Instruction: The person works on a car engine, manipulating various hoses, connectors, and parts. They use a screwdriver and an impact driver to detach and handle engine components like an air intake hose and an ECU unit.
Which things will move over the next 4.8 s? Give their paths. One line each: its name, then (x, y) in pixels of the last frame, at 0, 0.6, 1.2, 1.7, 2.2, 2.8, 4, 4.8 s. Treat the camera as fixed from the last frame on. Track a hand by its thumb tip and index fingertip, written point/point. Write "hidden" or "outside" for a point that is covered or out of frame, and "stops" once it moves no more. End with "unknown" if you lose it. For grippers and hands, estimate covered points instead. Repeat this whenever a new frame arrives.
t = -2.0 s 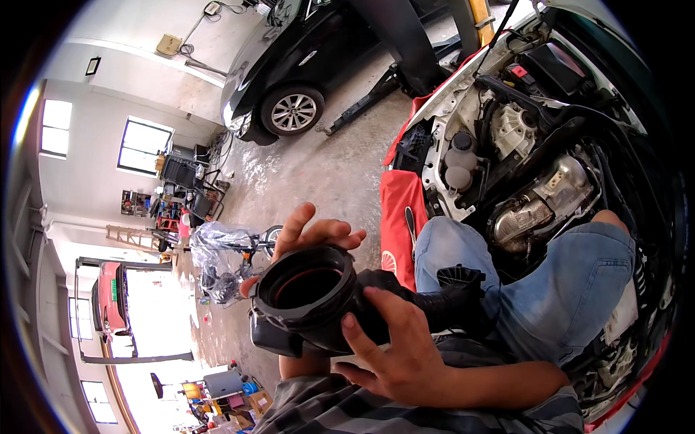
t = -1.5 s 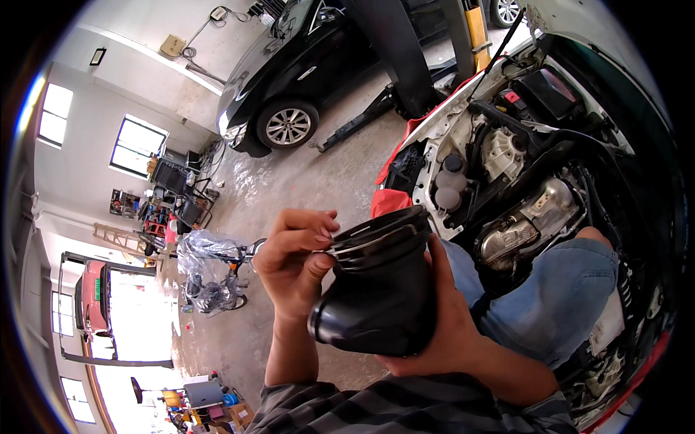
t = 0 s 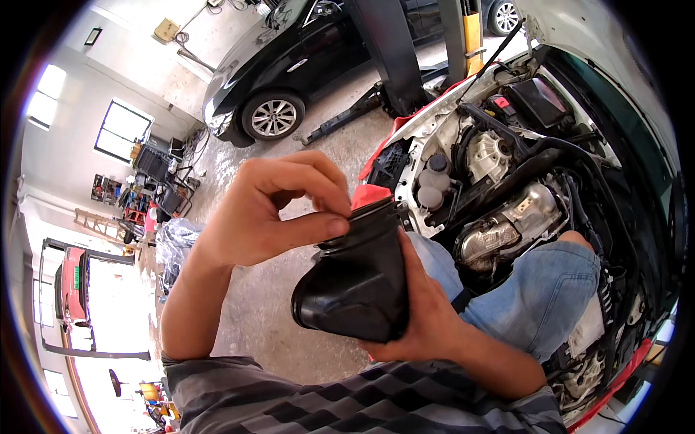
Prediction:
black plastic air intake duct: (356, 278) (431, 257) (532, 193) (406, 147) (434, 167) (424, 166) (519, 143) (519, 143)
left hand: (344, 239)/(346, 212) (348, 302)/(353, 181) (452, 276)/(453, 230) (394, 174)/(382, 160) (415, 184)/(406, 176) (393, 186)/(383, 167) (462, 195)/(460, 172) (502, 209)/(505, 184)
right hand: (362, 345)/(396, 232) (471, 324)/(452, 216) (508, 220)/(501, 182) (586, 325)/(600, 307) (546, 380)/(558, 376) (574, 309)/(584, 302) (598, 272)/(600, 269) (576, 236)/(584, 231)

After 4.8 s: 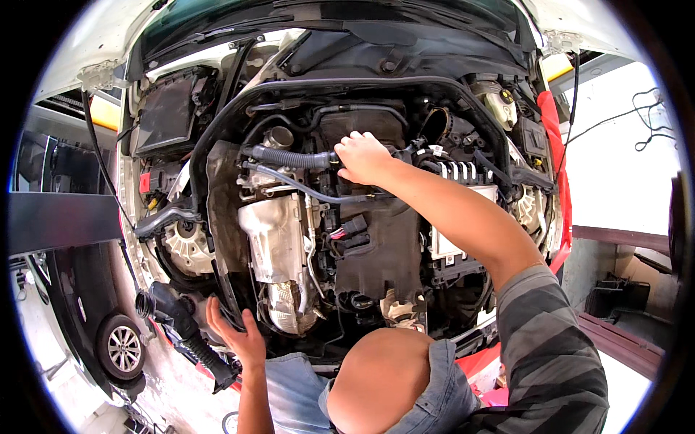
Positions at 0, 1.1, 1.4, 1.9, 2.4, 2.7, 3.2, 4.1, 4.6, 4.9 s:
corrugated black breather hose: (288, 158) (279, 161) (280, 159) (278, 161) (276, 161) (275, 160) (280, 161) (299, 166) (294, 170) (293, 173)
left hand: (243, 313)/(213, 300) (325, 179)/(321, 163) (326, 179)/(323, 164) (323, 179)/(323, 162) (324, 179)/(324, 161) (322, 177)/(323, 160) (328, 179)/(325, 165) (257, 151)/(248, 164) (257, 155)/(248, 168) (258, 154)/(244, 170)
right hand: (341, 174)/(343, 155) (332, 162)/(341, 162) (336, 163)/(344, 162) (333, 165)/(342, 167) (333, 164)/(342, 165) (329, 165)/(340, 166) (338, 171)/(348, 166) stops

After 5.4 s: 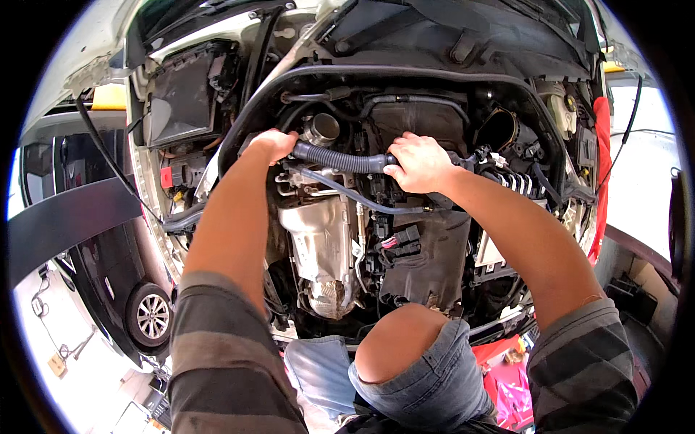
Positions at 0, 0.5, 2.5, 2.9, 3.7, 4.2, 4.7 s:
left hand: (296, 135)/(279, 155) (292, 133)/(279, 147) (272, 155)/(270, 152) (404, 214)/(402, 199) (409, 205)/(406, 198) (405, 205)/(401, 200) (398, 201)/(396, 195)
right hand: (389, 170)/(399, 162) (391, 172)/(399, 161) (388, 170)/(393, 156) (408, 173)/(408, 155) (428, 211)/(427, 202) (424, 210)/(424, 201) (423, 207)/(425, 199)

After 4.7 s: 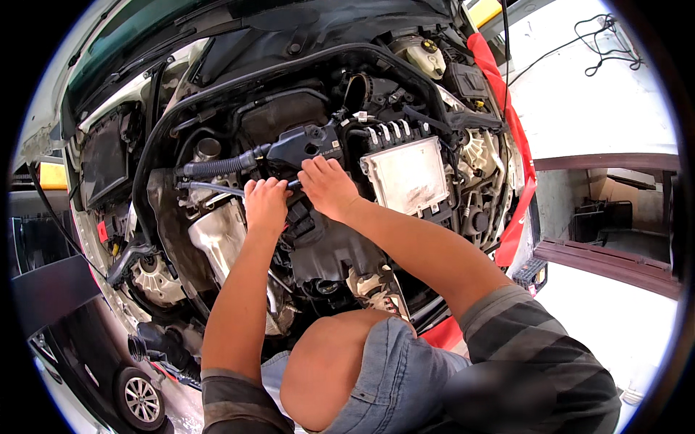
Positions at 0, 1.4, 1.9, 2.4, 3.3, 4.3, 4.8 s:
black plastic air intake duct: (168, 349) (168, 349) (168, 349) (168, 349) (168, 349) outside (438, 353)
left hand: (287, 192)/(284, 187) (239, 353)/(223, 347) (242, 383)/(243, 392) (245, 378)/(239, 391) (252, 380)/(245, 390) (259, 422)/(249, 415) (356, 383)/(355, 378)
right hand: (307, 187)/(307, 178) (318, 174)/(320, 158) (204, 310)/(200, 300) (224, 343)/(205, 334) (245, 343)/(228, 337) outside (419, 358)/(435, 353)

